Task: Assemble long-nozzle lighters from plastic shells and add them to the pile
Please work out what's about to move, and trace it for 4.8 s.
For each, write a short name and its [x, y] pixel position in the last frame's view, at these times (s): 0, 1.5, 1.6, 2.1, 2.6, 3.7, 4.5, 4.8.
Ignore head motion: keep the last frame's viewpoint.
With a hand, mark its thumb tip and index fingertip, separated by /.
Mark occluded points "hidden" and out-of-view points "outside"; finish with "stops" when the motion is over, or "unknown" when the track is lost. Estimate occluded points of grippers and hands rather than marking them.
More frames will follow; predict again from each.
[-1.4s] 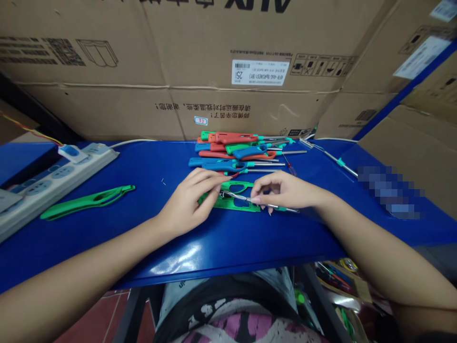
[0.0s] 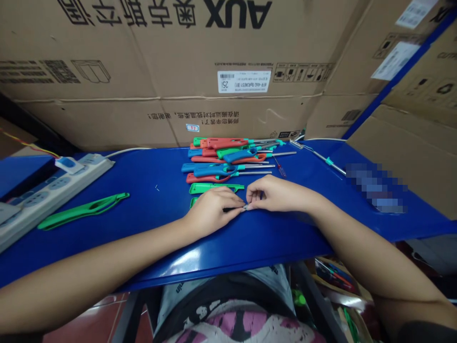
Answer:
left hand: [245, 210]/[249, 209] [244, 213]/[250, 213] [242, 215]/[251, 215] [214, 217]/[210, 216] [217, 225]/[217, 220] [218, 206]/[218, 207] [220, 204]/[224, 203] [221, 204]/[223, 201]
right hand: [249, 208]/[249, 206] [251, 212]/[256, 209] [249, 212]/[254, 209] [244, 209]/[246, 208] [235, 217]/[233, 215] [243, 215]/[235, 208] [238, 215]/[239, 213] [237, 219]/[238, 213]

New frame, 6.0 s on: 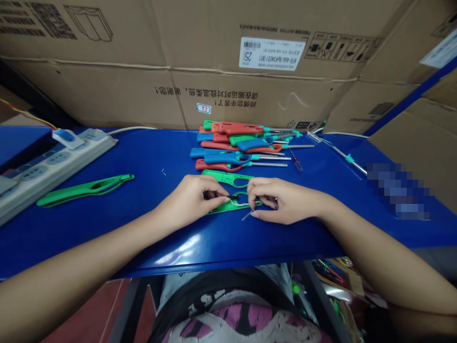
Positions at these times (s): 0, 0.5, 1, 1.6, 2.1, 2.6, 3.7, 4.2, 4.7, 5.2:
left hand: [230, 198]/[231, 199] [228, 207]/[229, 204] [223, 212]/[223, 206] [227, 210]/[235, 194] [228, 210]/[229, 202] [227, 210]/[242, 208] [226, 210]/[241, 209] [226, 211]/[239, 210] [228, 213]/[241, 210] [227, 216]/[236, 214]
right hand: [255, 215]/[254, 212] [254, 218]/[254, 214] [252, 217]/[255, 216] [250, 209]/[248, 204] [250, 208]/[251, 204] [253, 209]/[252, 204] [253, 211]/[248, 206] [253, 211]/[249, 205] [252, 211]/[249, 205] [254, 211]/[253, 209]

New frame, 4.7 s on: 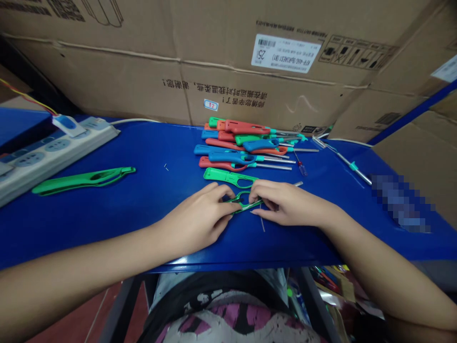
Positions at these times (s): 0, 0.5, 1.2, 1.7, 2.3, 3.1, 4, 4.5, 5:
metal nozzle with teal collar and wires: [273, 196] [272, 197] [272, 200] [273, 201] [288, 192] [289, 197] stops
left hand: [231, 213]/[244, 211] [229, 217]/[238, 214] [227, 219]/[239, 214] [228, 218]/[240, 212] [227, 209]/[241, 205] [225, 206]/[240, 198] stops
right hand: [255, 213]/[252, 207] [257, 213]/[256, 211] [262, 213]/[255, 214] [261, 215]/[256, 215] [306, 153]/[305, 147] [303, 140]/[305, 136] [294, 139]/[297, 135] [294, 141]/[284, 139] [300, 141]/[304, 139]

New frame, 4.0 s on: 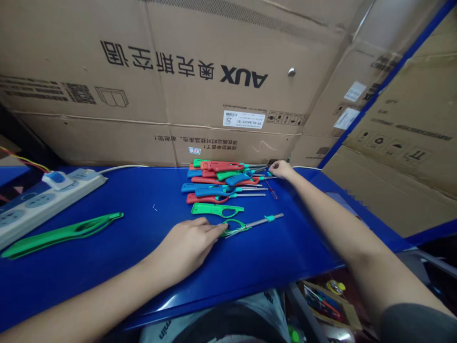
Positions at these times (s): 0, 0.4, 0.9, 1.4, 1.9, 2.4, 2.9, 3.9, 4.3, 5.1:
green lighter shell half: [224, 230] [224, 229] [224, 229] [224, 229] [221, 231] [213, 229] [218, 230] [216, 232] stops
metal nozzle with teal collar and wires: [265, 220] [265, 220] [266, 220] [265, 221] [263, 224] [269, 221] [257, 226] hidden hidden hidden
small teal plastic trigger: hidden hidden hidden hidden [240, 202] [227, 224] [230, 213] [227, 227] stops
left hand: [214, 237]/[227, 228] [213, 237]/[226, 228] [213, 237]/[227, 228] [213, 237]/[227, 227] [220, 237]/[230, 223] [226, 230]/[224, 229] [222, 228]/[222, 224] [218, 237]/[221, 229] stops
right hand: [265, 170]/[267, 167] [265, 172]/[257, 171] [270, 172]/[272, 170] [277, 163]/[280, 160] [237, 201]/[240, 198] [226, 218]/[227, 222] [236, 217]/[236, 219] [237, 229]/[238, 233] [236, 231]/[238, 236] [236, 232]/[240, 238]

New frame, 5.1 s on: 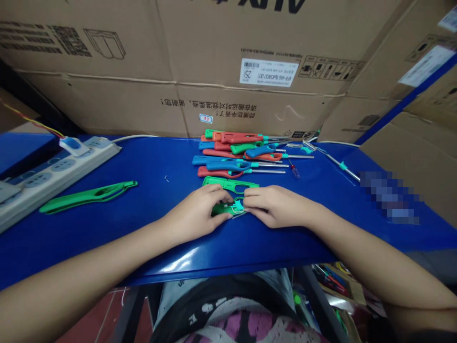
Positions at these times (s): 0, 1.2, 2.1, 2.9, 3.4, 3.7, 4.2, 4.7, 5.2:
green lighter shell half: [226, 209] [229, 205] [229, 202] [230, 204] [231, 204] [233, 203] [238, 204] [236, 205] [234, 206]
metal nozzle with teal collar and wires: hidden hidden hidden hidden [269, 202] [272, 201] [289, 200] stops
left hand: [230, 214]/[232, 205] [236, 208]/[235, 204] [233, 206]/[237, 205] [228, 213]/[234, 195] [222, 209]/[236, 199] [225, 210]/[239, 198] [226, 214]/[242, 204] [227, 212]/[242, 198] [236, 197]/[237, 174]
right hand: [249, 209]/[252, 216] [245, 213]/[234, 195] [244, 210]/[234, 199] [248, 202]/[236, 186] [265, 205]/[268, 204] [265, 207]/[271, 203] [272, 189]/[275, 186] [295, 146]/[293, 145] [249, 168]/[252, 165]

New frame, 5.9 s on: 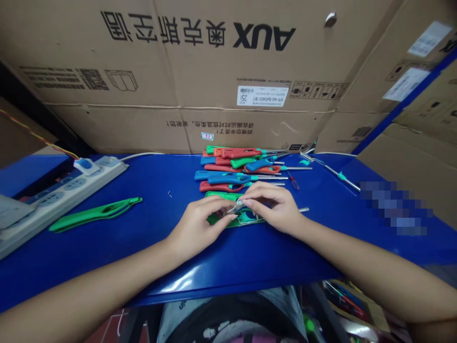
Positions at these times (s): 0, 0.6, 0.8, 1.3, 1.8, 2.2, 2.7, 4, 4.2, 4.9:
left hand: [235, 215]/[238, 212] [241, 218]/[251, 216] [241, 219]/[248, 217] [243, 217]/[241, 213] [240, 212]/[232, 207] [238, 210]/[231, 207] [235, 209]/[229, 204] [236, 211]/[232, 206] [236, 212]/[233, 208] [238, 213]/[235, 211]
right hand: [244, 203]/[241, 203] [247, 206]/[243, 209] [247, 205]/[244, 209] [248, 204]/[241, 204] [244, 226]/[241, 220] [240, 215]/[243, 216] [236, 209]/[240, 210] [240, 205]/[241, 208] stops

